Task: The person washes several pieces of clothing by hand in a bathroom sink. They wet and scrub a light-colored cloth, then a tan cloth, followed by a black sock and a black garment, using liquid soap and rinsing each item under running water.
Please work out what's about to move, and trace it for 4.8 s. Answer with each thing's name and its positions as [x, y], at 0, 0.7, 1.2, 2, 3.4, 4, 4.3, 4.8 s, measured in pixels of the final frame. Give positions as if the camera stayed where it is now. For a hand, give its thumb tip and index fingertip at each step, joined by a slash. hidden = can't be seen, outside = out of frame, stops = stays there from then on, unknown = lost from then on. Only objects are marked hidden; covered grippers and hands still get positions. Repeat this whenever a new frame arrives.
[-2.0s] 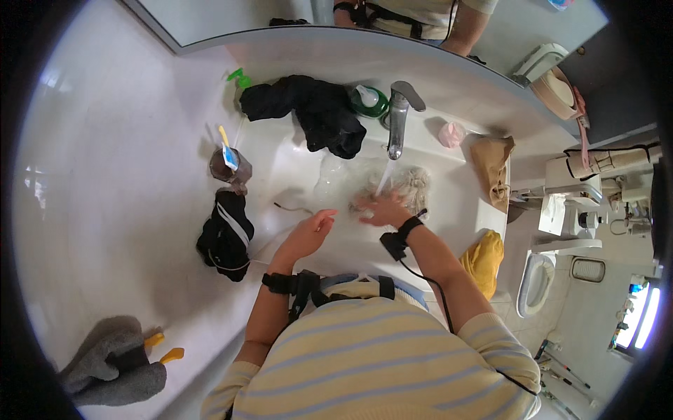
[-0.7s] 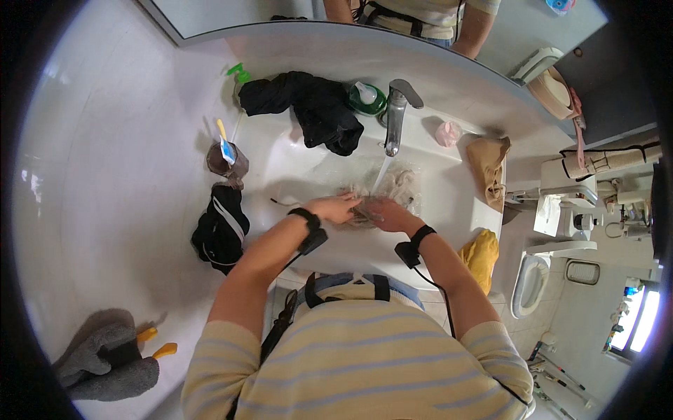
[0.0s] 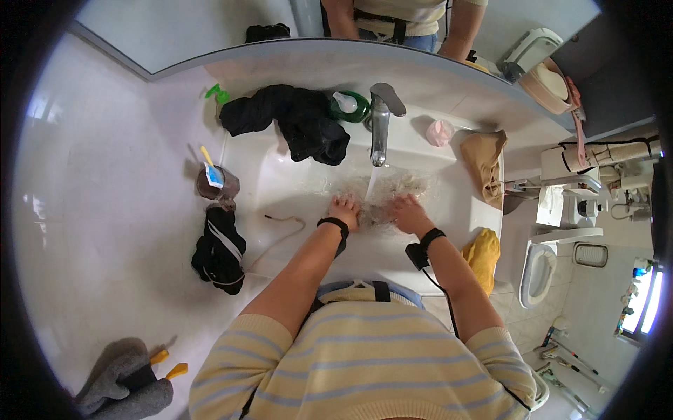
light grey cloth: [381, 202] [387, 204] [380, 200] [377, 214] [394, 177] [371, 213] [359, 229] [380, 212]
left hand: [356, 225]/[357, 201] [363, 231]/[368, 209] [352, 231]/[350, 205] [356, 218]/[356, 195] [369, 189]/[386, 181] [384, 229]/[386, 213] [371, 242]/[370, 224] [375, 213]/[373, 206]
right hand: [395, 223]/[383, 210] [388, 213]/[386, 191] [382, 223]/[377, 202] [390, 207]/[387, 193] [418, 167]/[427, 151] [389, 230]/[381, 216] [376, 218]/[362, 204] [377, 223]/[377, 215]

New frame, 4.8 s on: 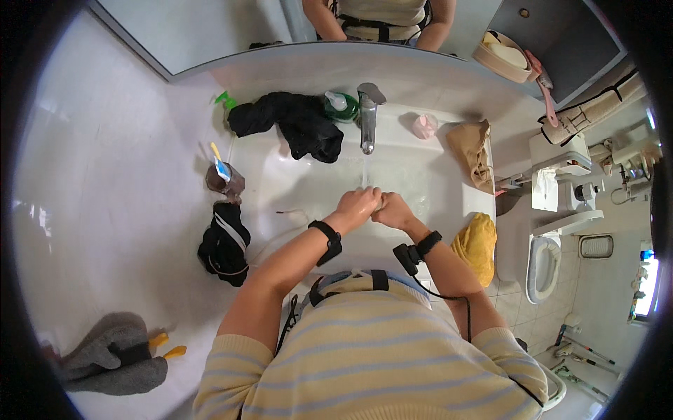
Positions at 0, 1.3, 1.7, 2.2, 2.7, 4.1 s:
light grey cloth: [376, 205] [385, 212] [398, 220] [494, 196] [481, 193] [481, 193]
tan cloth: [471, 150] [471, 150] [471, 150] [471, 150] [471, 150] [367, 202]
left hand: [372, 206]/[369, 199] [374, 215]/[377, 207] [386, 215]/[389, 211] [386, 113]/[386, 83] [379, 150]/[372, 115] [355, 215]/[360, 194]
right hand: [374, 214]/[374, 207] [386, 230]/[388, 228] [380, 237]/[386, 235] [487, 212]/[503, 196] [459, 172]/[485, 147] [374, 218]/[372, 191]

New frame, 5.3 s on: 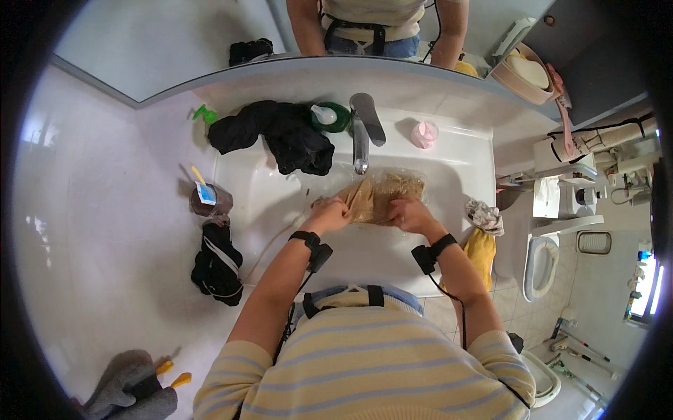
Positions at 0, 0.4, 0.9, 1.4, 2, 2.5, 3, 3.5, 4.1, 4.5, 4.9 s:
tan cloth: [373, 199] [366, 213] [371, 204] [362, 208] [366, 210] [363, 207] [358, 207] [362, 218] [363, 202] [361, 206] [370, 202]
left hand: [345, 211]/[344, 200] [350, 210]/[344, 198] [339, 201]/[330, 184] [346, 224]/[342, 201] [358, 231]/[348, 214] [349, 225]/[343, 201] [357, 232]/[353, 215] [370, 226]/[352, 197] [337, 197]/[359, 196] [347, 201]/[352, 189] [363, 201]/[372, 188]
right hand: [400, 218]/[393, 209] [386, 207]/[389, 198] [406, 191]/[415, 181] [373, 216]/[370, 195] [383, 222]/[380, 201] [373, 229]/[374, 197] [374, 230]/[364, 204] [380, 199]/[372, 195] [382, 193]/[369, 187] [399, 206]/[385, 197] [394, 195]/[369, 191]

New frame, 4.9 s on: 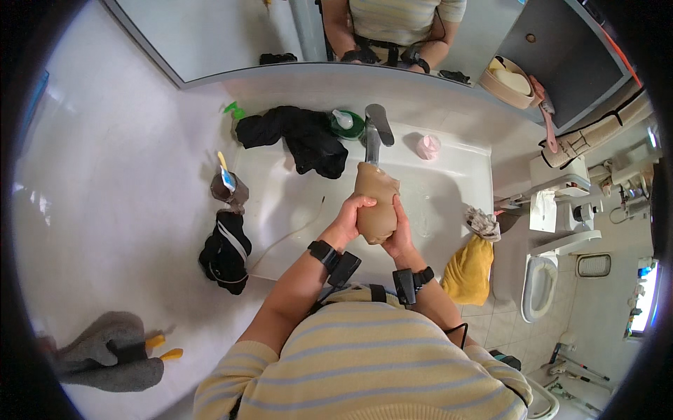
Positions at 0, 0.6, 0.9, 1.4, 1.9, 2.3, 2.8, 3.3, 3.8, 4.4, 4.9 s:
tan cloth: [376, 204] [386, 211] [381, 218] [377, 217] [365, 209] [371, 201] [367, 215] [372, 216] [373, 219] [371, 219] [380, 220]
left hand: [372, 199]/[379, 190] [392, 231]/[380, 180] [389, 250]/[381, 190] [377, 234]/[368, 203] [360, 215]/[352, 188] [353, 206]/[354, 172] [355, 238]/[355, 216] [345, 227]/[342, 215] [360, 231]/[360, 212] [358, 240]/[351, 216] [366, 242]/[360, 220]
right hand: [399, 196]/[376, 193] [407, 195]/[389, 194] [397, 193]/[378, 193] [395, 194]/[380, 194] [369, 222]/[378, 206] [404, 200]/[404, 190] [386, 231]/[378, 206] [392, 228]/[390, 207] [377, 231]/[379, 214] [388, 243]/[379, 216] [385, 219]/[379, 212]

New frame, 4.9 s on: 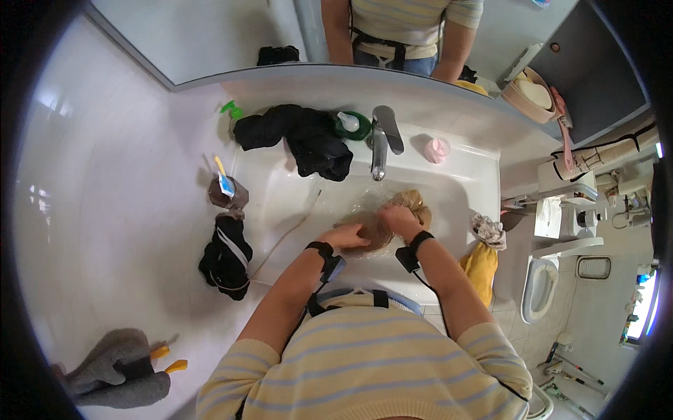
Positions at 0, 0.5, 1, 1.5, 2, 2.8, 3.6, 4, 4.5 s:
tan cloth: [384, 222] [380, 211] [372, 209] [377, 217] [374, 223] [379, 228] [374, 241] [385, 217] [384, 227]
left hand: [369, 245]/[364, 221] [381, 243]/[361, 182] [379, 232]/[378, 201] [381, 231]/[380, 223] [372, 237]/[367, 222] [380, 224]/[390, 209] [391, 243]/[390, 234] [390, 216]/[388, 212] [384, 224]/[390, 218]
right hand: [389, 220]/[383, 213] [398, 194]/[392, 191] [384, 199]/[381, 187] [394, 232]/[386, 215] [384, 223]/[379, 210] [380, 231]/[384, 227] [396, 220]/[384, 212] [387, 231]/[391, 228] [386, 241]/[387, 229]

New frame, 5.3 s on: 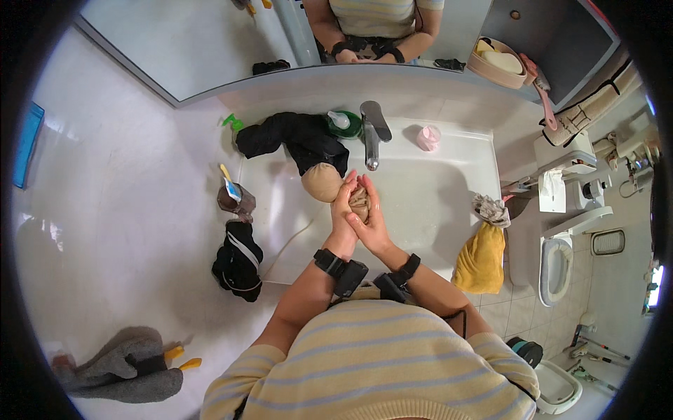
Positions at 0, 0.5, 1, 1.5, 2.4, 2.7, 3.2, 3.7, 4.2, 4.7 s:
tan cloth: [336, 190] [342, 191] [362, 209] [353, 201] [469, 143] [461, 145] stops
black garment with white stripes: [238, 260] [238, 260] [238, 260] [238, 260] [238, 260] [240, 259] [331, 219] [365, 201] [371, 210] [371, 202]
left hand: [349, 182]/[355, 180] [369, 196]/[367, 180] [376, 224]/[376, 207] [361, 212]/[360, 203] [263, 241]/[244, 230] [257, 274]/[236, 258] [318, 240]/[318, 214] [355, 223]/[360, 200] [368, 227]/[360, 201] [356, 187]/[351, 190]
right hand: [351, 209]/[365, 178] [372, 178]/[356, 192] [370, 206]/[363, 220] [363, 217]/[361, 200] [466, 171]/[488, 147] [444, 201]/[445, 189] [386, 231]/[385, 205] [392, 212]/[377, 195] [375, 231]/[377, 199] [379, 192]/[379, 187]

